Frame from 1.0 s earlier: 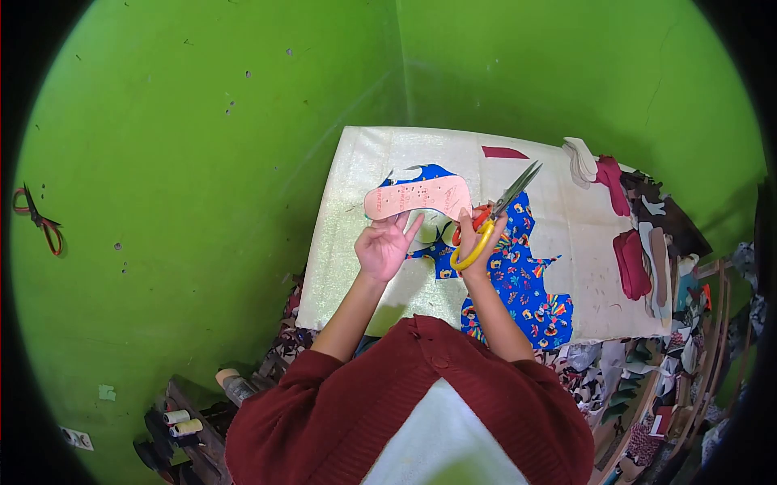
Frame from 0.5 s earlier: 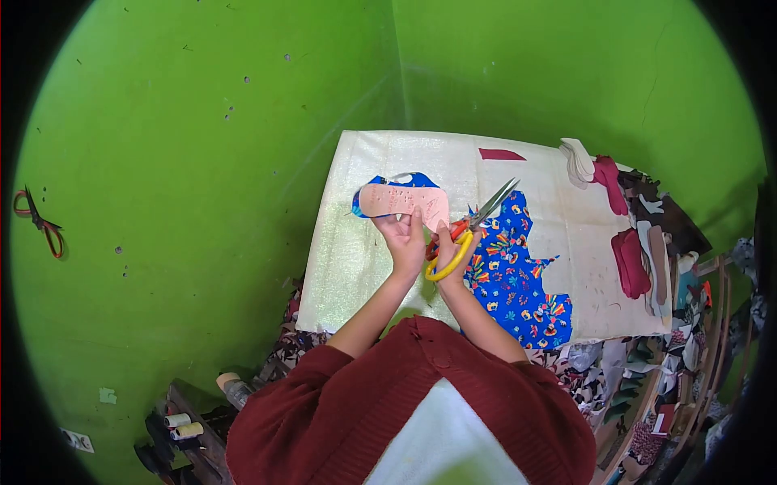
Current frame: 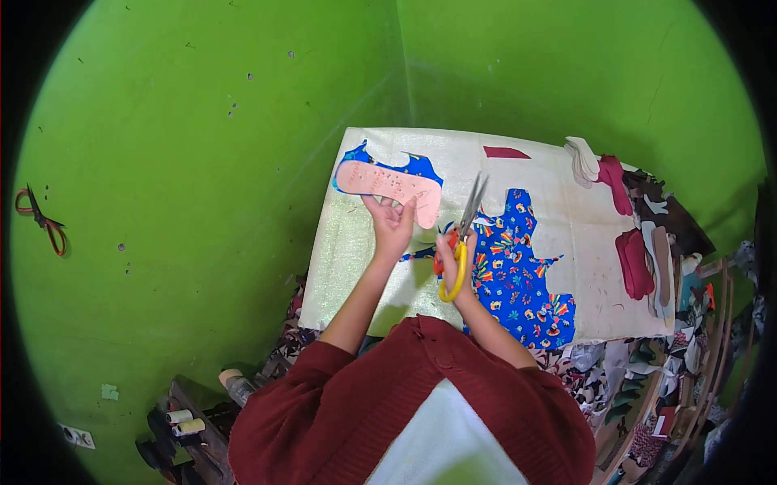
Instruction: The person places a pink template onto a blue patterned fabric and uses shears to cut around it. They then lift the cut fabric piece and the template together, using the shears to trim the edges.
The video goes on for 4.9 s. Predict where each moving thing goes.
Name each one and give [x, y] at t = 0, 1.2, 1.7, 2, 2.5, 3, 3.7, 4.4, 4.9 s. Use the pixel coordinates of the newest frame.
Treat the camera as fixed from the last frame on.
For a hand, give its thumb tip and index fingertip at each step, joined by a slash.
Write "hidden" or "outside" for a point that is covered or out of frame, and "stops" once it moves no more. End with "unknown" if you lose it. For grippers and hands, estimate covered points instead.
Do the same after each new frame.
pink template with blue patterned fabric piece: [390, 183] [384, 197] [380, 207] [378, 212] [377, 216] [381, 216] [386, 221] stops
shears with yellow and orange handles: [461, 240] [454, 251] [453, 260] [454, 278] [465, 288] [464, 288] [455, 273] stops
right hand: [439, 238]/[454, 230] [465, 258]/[447, 258] [464, 268]/[448, 268] [475, 281]/[445, 285] [482, 294]/[456, 302] [468, 292]/[448, 299] [462, 272]/[447, 286] [470, 272]/[455, 282] [464, 277]/[455, 289]

